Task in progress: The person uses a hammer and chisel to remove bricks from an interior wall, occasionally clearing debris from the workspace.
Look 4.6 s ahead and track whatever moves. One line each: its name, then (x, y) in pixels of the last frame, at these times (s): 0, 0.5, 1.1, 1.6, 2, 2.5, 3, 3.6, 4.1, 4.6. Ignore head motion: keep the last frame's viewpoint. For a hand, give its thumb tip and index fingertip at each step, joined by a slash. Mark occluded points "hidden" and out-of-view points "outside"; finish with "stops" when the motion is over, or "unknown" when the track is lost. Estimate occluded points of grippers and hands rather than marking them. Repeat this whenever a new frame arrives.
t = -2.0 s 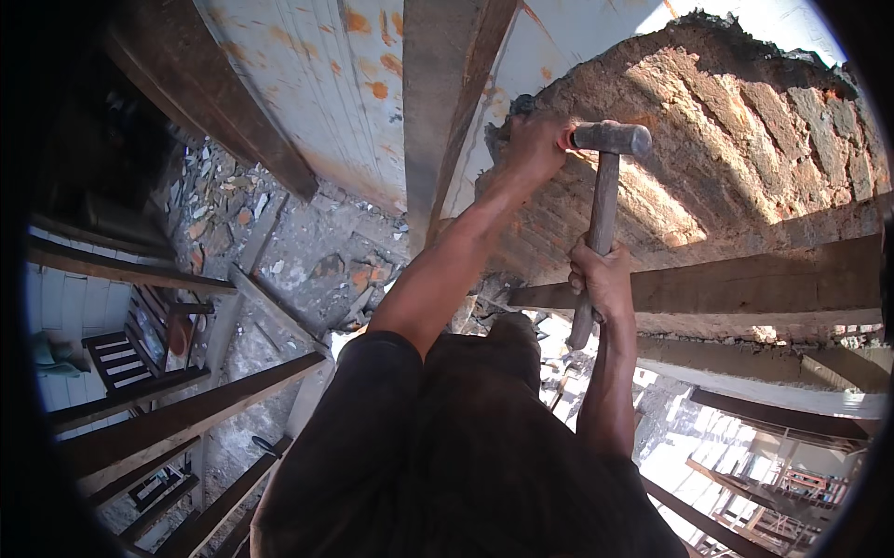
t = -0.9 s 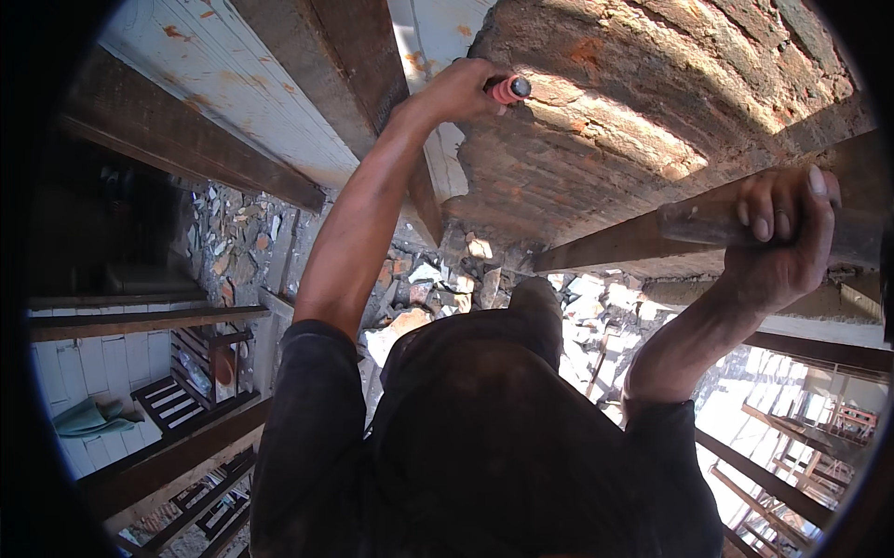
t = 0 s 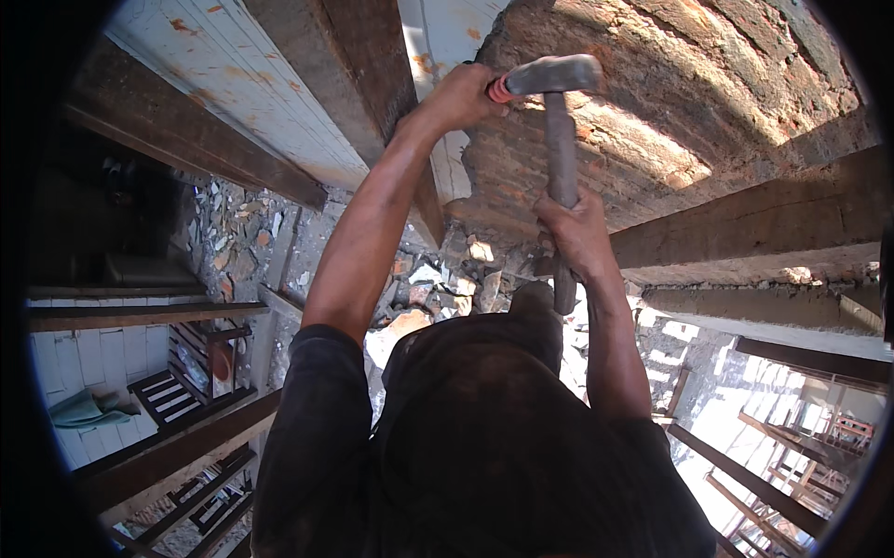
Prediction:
wooden-handled club hammer: (560, 146) (832, 206) (628, 122) (640, 166) (642, 142) (579, 130) (550, 154) (684, 155) (651, 195) (655, 207)
chisel with red grip: (496, 91) (485, 90) (498, 83) (501, 93) (500, 100) (502, 105) (523, 128) (530, 133) (519, 138) (518, 134)
left hand: (502, 112)/(503, 86) (491, 106)/(480, 80) (511, 94)/(496, 78) (507, 103)/(498, 84) (506, 108)/(498, 87) (495, 135)/(509, 132) (512, 110)/(534, 111) (535, 128)/(547, 131) (526, 135)/(536, 140) (515, 124)/(531, 130)
right hand: (538, 201)/(548, 209) (747, 146)/(751, 165) (588, 186)/(599, 186) (610, 226)/(617, 230) (603, 198)/(611, 209) (564, 192)/(574, 201) (548, 211)/(558, 216) (616, 215)/(630, 217) (603, 243)/(614, 257) (606, 258)/(616, 262)

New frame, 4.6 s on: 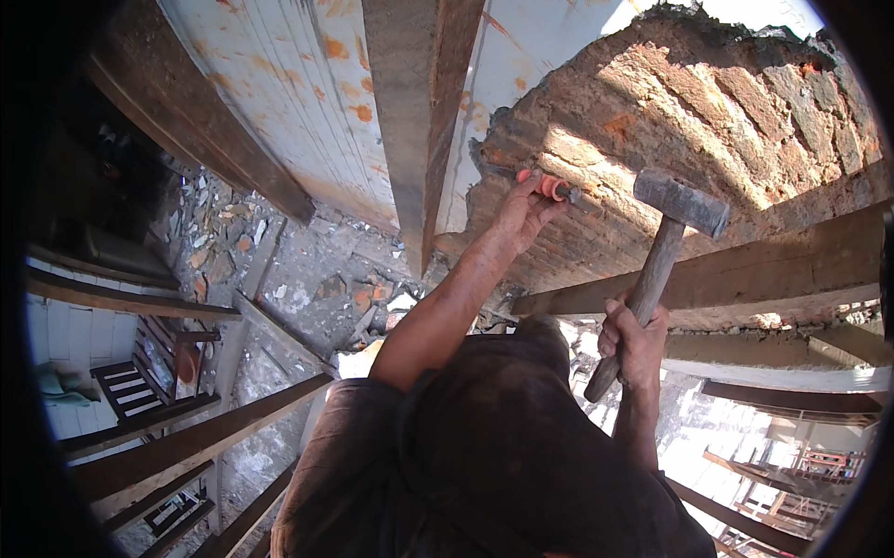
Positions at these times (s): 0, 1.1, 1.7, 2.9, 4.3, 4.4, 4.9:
wooden-handled club hammer: (658, 262) (777, 250) (806, 249) (767, 238) (798, 262) (795, 293) (811, 268)
chisel with red grip: (534, 181) (531, 154) stops
left hand: (534, 172)/(548, 179) (527, 144)/(535, 147) (530, 148)/(537, 151) (521, 146)/(534, 149) (519, 147)/(540, 154) stops
right hand: (611, 304)/(620, 308) (710, 239)/(710, 255) (754, 231)/(749, 252) (708, 246)/(710, 257) (756, 249)/(751, 267) (781, 247)/(764, 267) (765, 241)/(762, 250)

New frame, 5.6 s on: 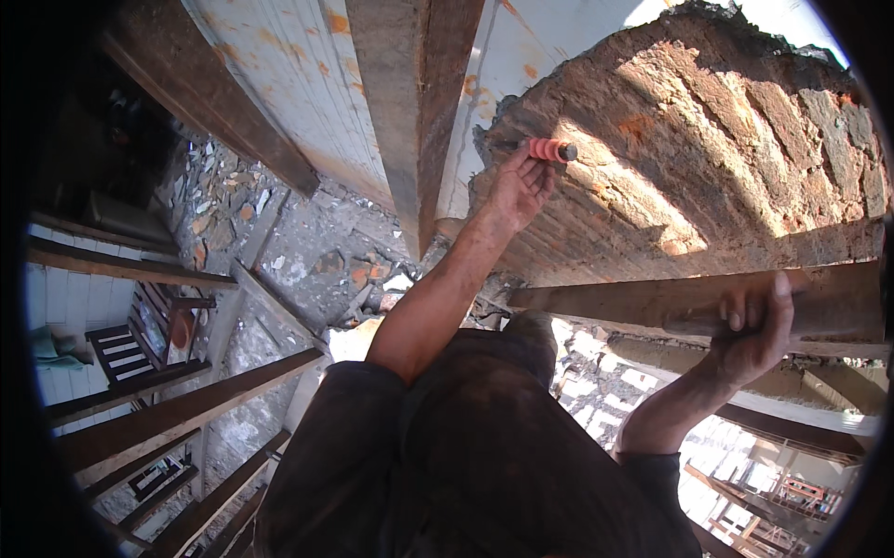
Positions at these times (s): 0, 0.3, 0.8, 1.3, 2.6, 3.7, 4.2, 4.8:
wooden-handled club hammer: (821, 315) (598, 223) (818, 328) (731, 231) (698, 234) (608, 240) (592, 247) (586, 269)
chisel with red grip: (535, 148) (533, 147) (531, 149) (529, 146) (533, 154) (534, 154) (536, 156) (499, 201)
left hand: (527, 141)/(542, 146) (524, 146)/(541, 153) (525, 141)/(539, 146) (522, 141)/(538, 146) (527, 143)/(541, 151) (531, 148)/(540, 151) (534, 143)/(544, 153) (510, 199)/(510, 205)
right hand: (780, 277)/(775, 289) (564, 261)/(571, 264) (798, 270)/(784, 290) (667, 253)/(671, 260) (642, 259)/(647, 267) (577, 276)/(584, 282) (568, 280)/(570, 285) (565, 304)/(564, 312)

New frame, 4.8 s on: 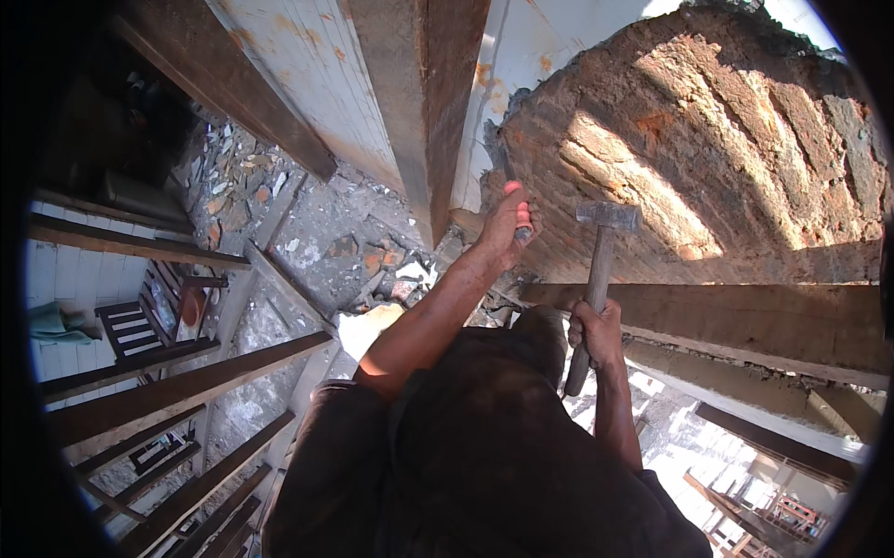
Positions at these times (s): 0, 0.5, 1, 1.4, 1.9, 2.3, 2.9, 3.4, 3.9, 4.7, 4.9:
wooden-handled club hammer: (599, 268) (589, 271) (558, 308) (547, 336) (548, 328) (553, 341) (544, 331) (542, 325) (543, 323) (548, 259) (550, 239)
chisel with red grip: (514, 193) (564, 284) (542, 332) (534, 348) (535, 349) (539, 354) (534, 348) (534, 344) (533, 342) (528, 290) (525, 276)
broken slab of white tile and plaster: (476, 156) (476, 156) (476, 156) (477, 138) (483, 172) (480, 208) (498, 235) (440, 284) (337, 324) (349, 318) (349, 318)
left hand: (526, 191)/(525, 197) (558, 323)/(549, 287) (519, 176)/(460, 161) (504, 151)/(446, 140) (474, 202)/(456, 184) (488, 238)/(477, 213) (494, 250)/(500, 216) (432, 299)/(432, 270) (332, 345)/(328, 325) (528, 308)/(526, 300) (529, 291)/(530, 269)
right hand: (576, 303)/(574, 311) (564, 276)/(559, 284) (541, 324)/(536, 332) (533, 339)/(526, 350) (533, 341)/(527, 350) (537, 345)/(532, 353) (532, 338)/(527, 347) (531, 336)/(526, 349) (528, 327)/(525, 338) (529, 280)/(527, 285) (528, 263)/(523, 263)

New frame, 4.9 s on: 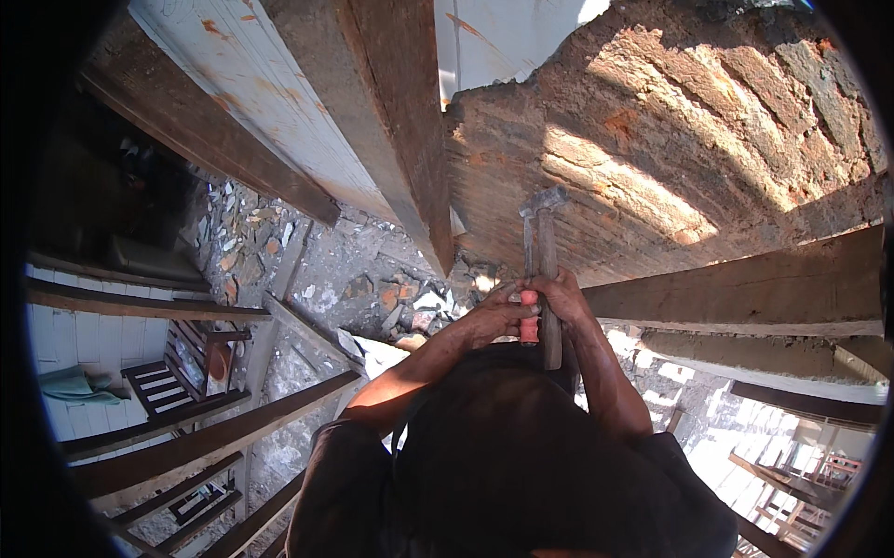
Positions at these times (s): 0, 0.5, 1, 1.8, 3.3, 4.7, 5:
wooden-handled club hammer: (548, 254) (581, 267) (663, 300) (749, 331) (854, 413) (709, 249) hidden
chisel with red grip: (529, 293) (504, 282) (599, 191) (675, 147) (692, 115) (665, 105) (683, 99)
left hand: (534, 307)/(534, 285) (515, 299)/(514, 282) (623, 220)/(613, 192) (673, 119)/(665, 117) (682, 84)/(696, 111) (653, 77)/(669, 106) (660, 61)/(677, 94)
right hand: (530, 280)/(525, 281) (568, 309)/(567, 296) (620, 323)/(624, 323) (702, 356)/(709, 351) (830, 346)/(818, 352) (672, 288)/(675, 306) (834, 375)/(827, 379)

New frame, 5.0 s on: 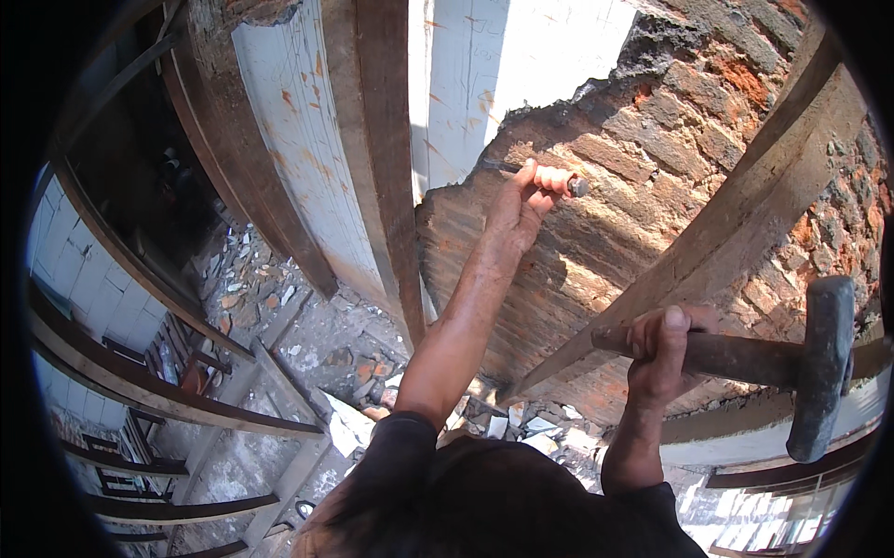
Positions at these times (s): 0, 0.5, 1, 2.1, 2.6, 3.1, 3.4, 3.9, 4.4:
wooden-handled club hammer: (754, 361) (634, 298) (716, 381) (713, 395) (707, 405) (702, 409) (702, 410) (639, 382) (597, 390)
chisel with red grip: (542, 179) (539, 183) (601, 205) (668, 155) (687, 131) (689, 129) (619, 245) (493, 395) (477, 407)
left hand: (528, 158)/(536, 176) (528, 163)/(535, 180) (612, 201)/(610, 197) (674, 139)/(675, 146) (682, 103)/(693, 120) (686, 100)/(697, 117) (623, 231)/(626, 237) (491, 381)/(495, 388) (475, 393)/(477, 401)
right hand: (673, 311)/(675, 323) (590, 326)/(596, 339) (651, 363)/(655, 376) (663, 378)/(662, 389) (658, 381)/(658, 391) (652, 388)/(655, 399) (648, 393)/(648, 405) (591, 402)/(595, 410) (572, 418)/(579, 427)

